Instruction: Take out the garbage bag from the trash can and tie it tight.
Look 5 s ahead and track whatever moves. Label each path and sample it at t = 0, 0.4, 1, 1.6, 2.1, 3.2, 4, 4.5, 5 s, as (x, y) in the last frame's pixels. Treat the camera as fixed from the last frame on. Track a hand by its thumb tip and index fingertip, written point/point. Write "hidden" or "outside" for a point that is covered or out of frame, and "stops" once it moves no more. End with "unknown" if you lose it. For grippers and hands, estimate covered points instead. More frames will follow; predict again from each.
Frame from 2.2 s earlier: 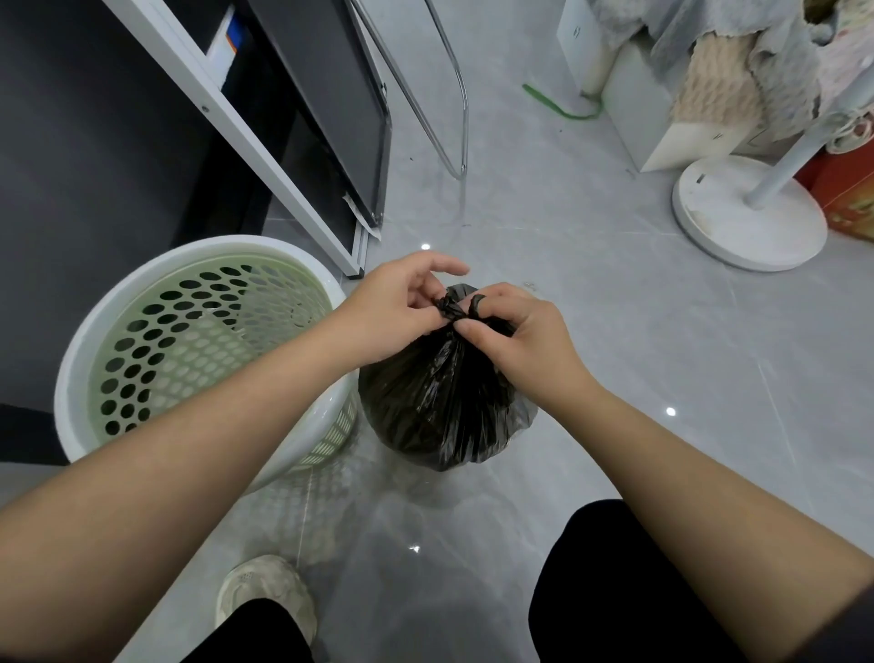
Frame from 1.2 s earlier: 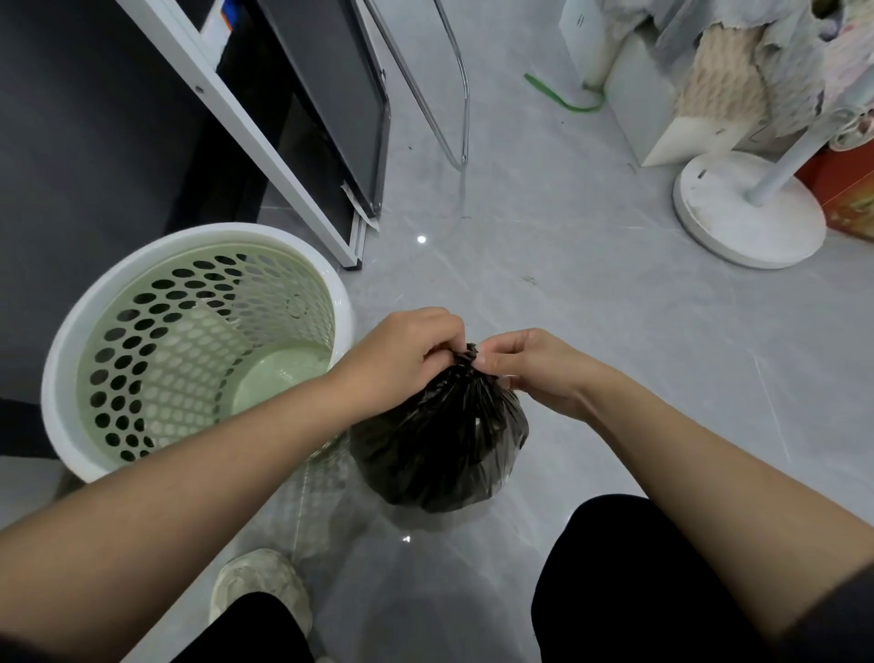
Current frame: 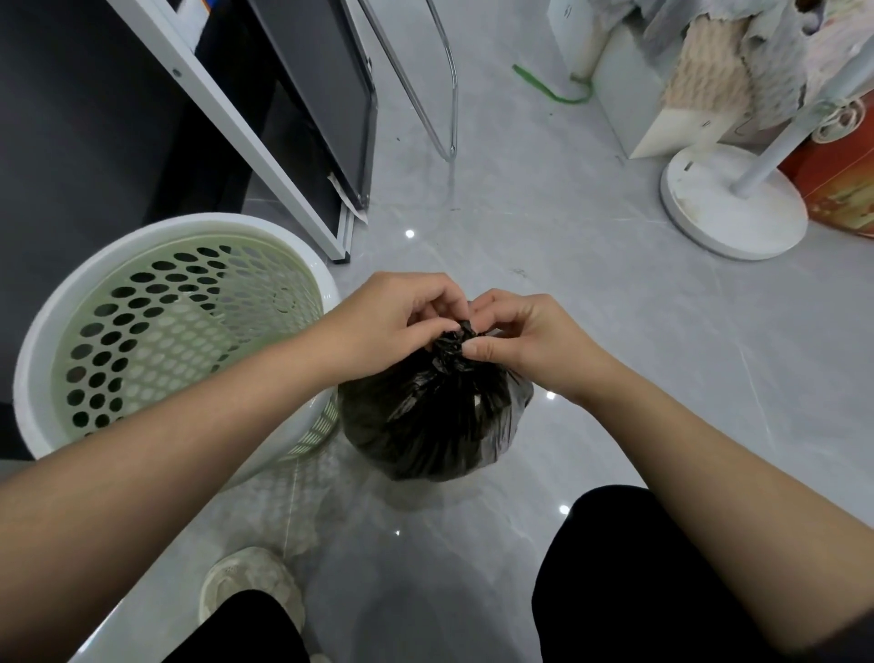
black garbage bag: (437, 407) (448, 426) (452, 390) (449, 374) (447, 386) hidden hidden hidden hidden
left hand: (457, 328)/(470, 322) (447, 340)/(458, 335) (464, 306)/(463, 301) (449, 292)/(462, 286) (454, 289)/(461, 276) unknown
right hand: (464, 352)/(460, 338) (468, 342)/(467, 334) (478, 300)/(472, 297) (466, 307)/(470, 292) (463, 302)/(465, 304) unknown

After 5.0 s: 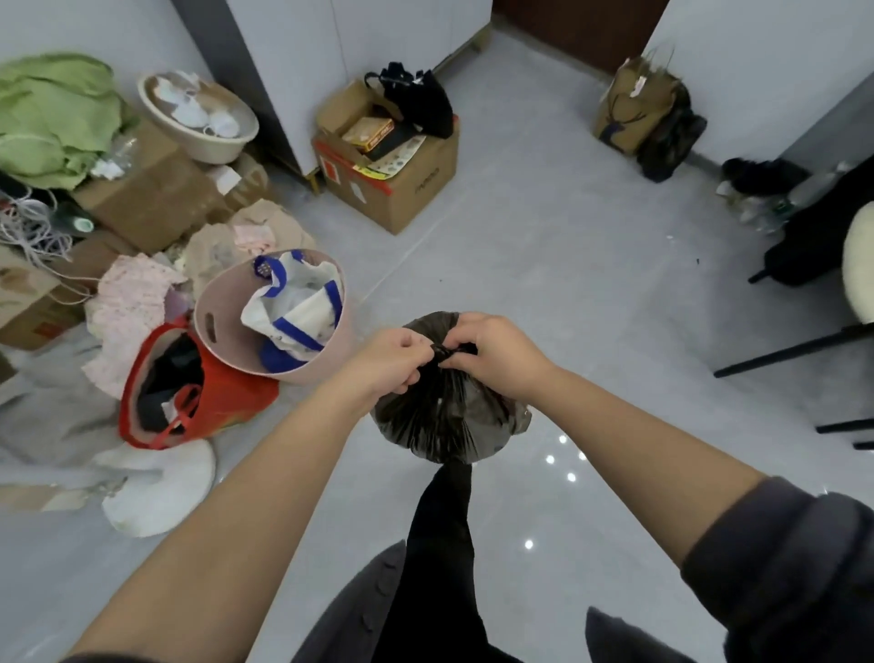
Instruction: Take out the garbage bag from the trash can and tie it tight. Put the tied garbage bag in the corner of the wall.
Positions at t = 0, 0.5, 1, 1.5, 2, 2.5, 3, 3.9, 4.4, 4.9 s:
black garbage bag: (448, 403) (581, 211) (713, 116) (754, 54) (772, 69) (754, 131) (727, 156) (706, 166) stops
left hand: (429, 351)/(436, 354) (593, 152)/(599, 148) (734, 46)/(738, 49) outside (789, 31)/(784, 31) (761, 102)/(760, 105) (729, 137)/(723, 125) (714, 156)/(700, 150) (735, 122)/(718, 119) (790, 57)/(791, 51)
right hand: (441, 361)/(445, 356) (600, 162)/(600, 162) (739, 60)/(744, 60) (784, 14)/(801, 5) (800, 30)/(821, 20) (774, 104)/(791, 96) (749, 132)/(756, 134) (726, 149)/(725, 155) (747, 129)/(751, 136) (793, 75)/(789, 75)

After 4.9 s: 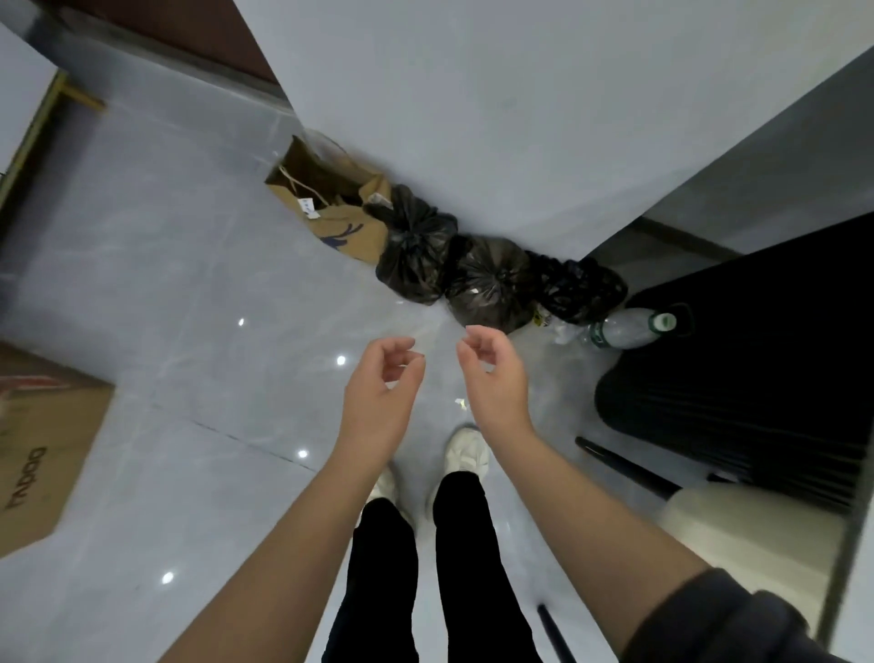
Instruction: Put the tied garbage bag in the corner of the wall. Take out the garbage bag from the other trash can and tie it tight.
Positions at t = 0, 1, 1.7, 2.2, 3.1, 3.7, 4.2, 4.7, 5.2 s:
left hand: (420, 360)/(417, 344) outside outside outside outside outside outside outside outside
right hand: (463, 347)/(465, 331) outside outside outside outside outside outside outside outside

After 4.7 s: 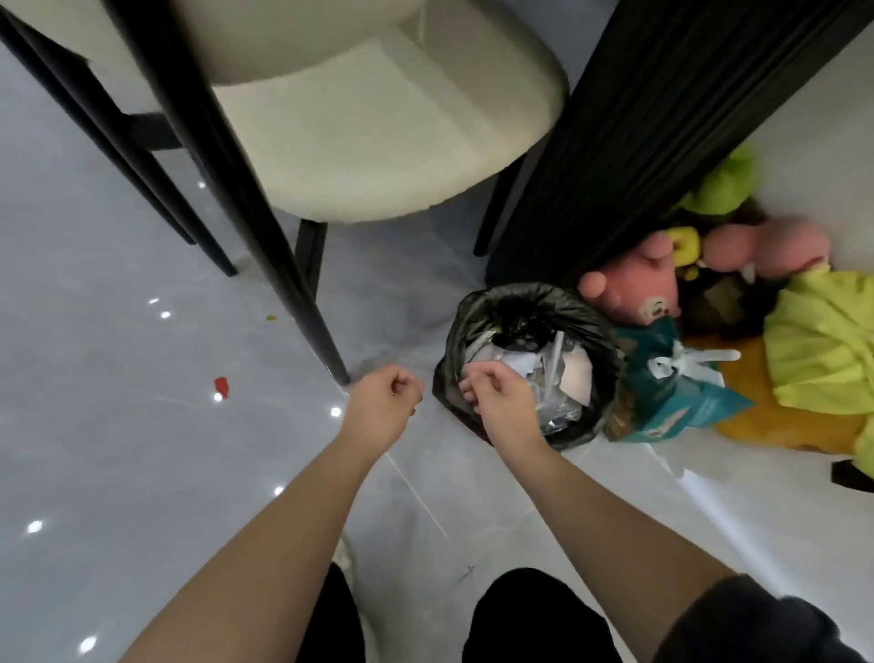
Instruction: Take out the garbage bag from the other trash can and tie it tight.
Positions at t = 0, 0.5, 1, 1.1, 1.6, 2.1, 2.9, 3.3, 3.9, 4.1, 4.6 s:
black garbage bag: (530, 364) (530, 376) (526, 379) (534, 381) (489, 390) (478, 391) (516, 391) (514, 391) (517, 395) (516, 395) (518, 413)
beige plastic trash can: (527, 372) (529, 381) (532, 385) (537, 389) (491, 399) (483, 398) (511, 414) stops
left hand: (416, 382)/(418, 391) (456, 372)/(463, 386) (426, 359)/(436, 364) (437, 355)/(449, 364) (414, 346)/(424, 357) (411, 339)/(413, 339) (429, 343)/(432, 347) (424, 318)/(431, 320) (439, 304)/(433, 314) (412, 305)/(410, 299) (486, 336)/(502, 341)
right hand: (471, 374)/(461, 374) (504, 352)/(496, 349) (568, 353)/(588, 331) (581, 356)/(613, 330) (558, 364)/(540, 374) (525, 407)/(520, 409) (636, 360)/(627, 355) (616, 360)/(615, 351) (613, 335)/(600, 327) (615, 348)/(616, 347) (514, 350)/(514, 333)

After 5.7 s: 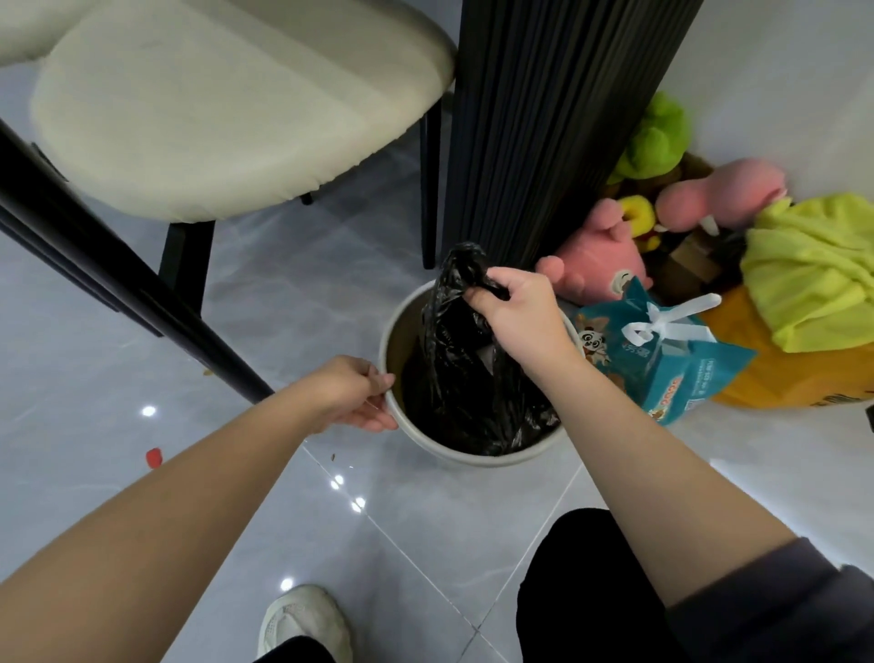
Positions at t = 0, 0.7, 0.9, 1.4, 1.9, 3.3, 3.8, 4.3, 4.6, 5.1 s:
black garbage bag: (478, 369) (566, 255) (564, 224) (414, 190) (377, 381) (352, 449) (353, 468) (348, 507) (368, 500) (395, 471)
beige plastic trash can: (478, 372) (534, 371) (549, 367) (537, 335) stops
left hand: (393, 380)/(388, 394) (457, 348)/(453, 353) (455, 323)/(438, 274) (331, 228)/(332, 222) (285, 377)/(289, 377) (313, 389)/(325, 396) (323, 416)/(337, 408) (326, 401)/(336, 395) (350, 420)/(360, 419) (350, 413)/(361, 414)
right hand: (464, 286)/(455, 293) (565, 106)/(560, 92) (563, 54)/(557, 44) outside (354, 319)/(358, 331) (340, 407)/(372, 413) (350, 435)/(338, 371) (345, 457)/(368, 467) (365, 474)/(381, 473) (402, 419)/(372, 407)

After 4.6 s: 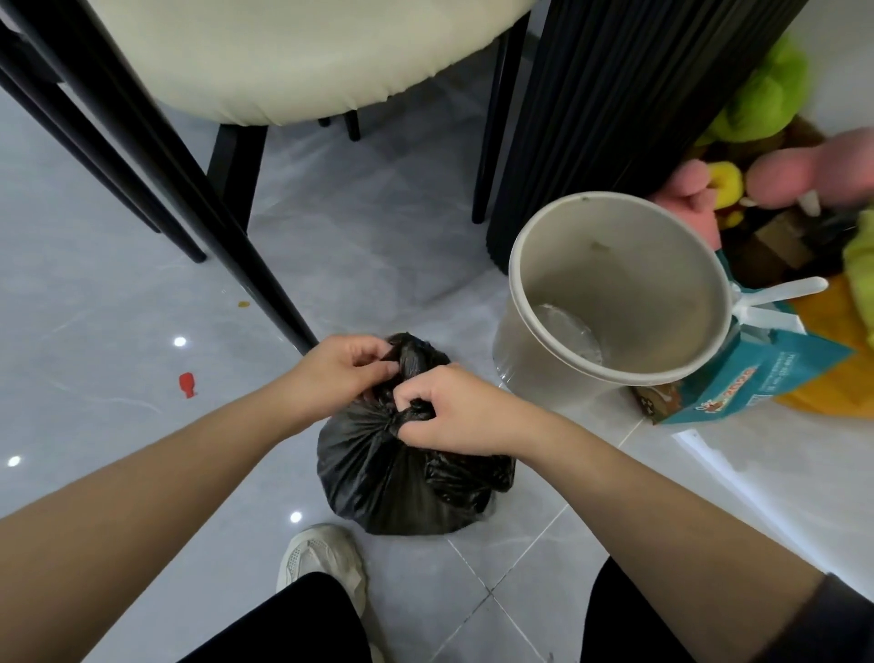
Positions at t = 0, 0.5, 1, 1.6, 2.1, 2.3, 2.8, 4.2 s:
black garbage bag: (407, 451) (438, 425) (447, 419) (424, 419) (430, 380) (433, 383) (410, 392) (409, 418)
left hand: (393, 367)/(404, 367) (398, 357)/(411, 360) (414, 404)/(420, 401) (396, 326)/(415, 318) (482, 393)/(466, 348) (465, 365)/(439, 337) (410, 394)/(407, 387) (440, 339)/(439, 337)
right hand: (406, 425)/(426, 425) (448, 373)/(418, 356) (473, 363)/(451, 353) (440, 376)/(416, 374) (447, 351)/(427, 340) (455, 337)/(443, 331) (455, 368)/(462, 321) (374, 385)/(399, 349)

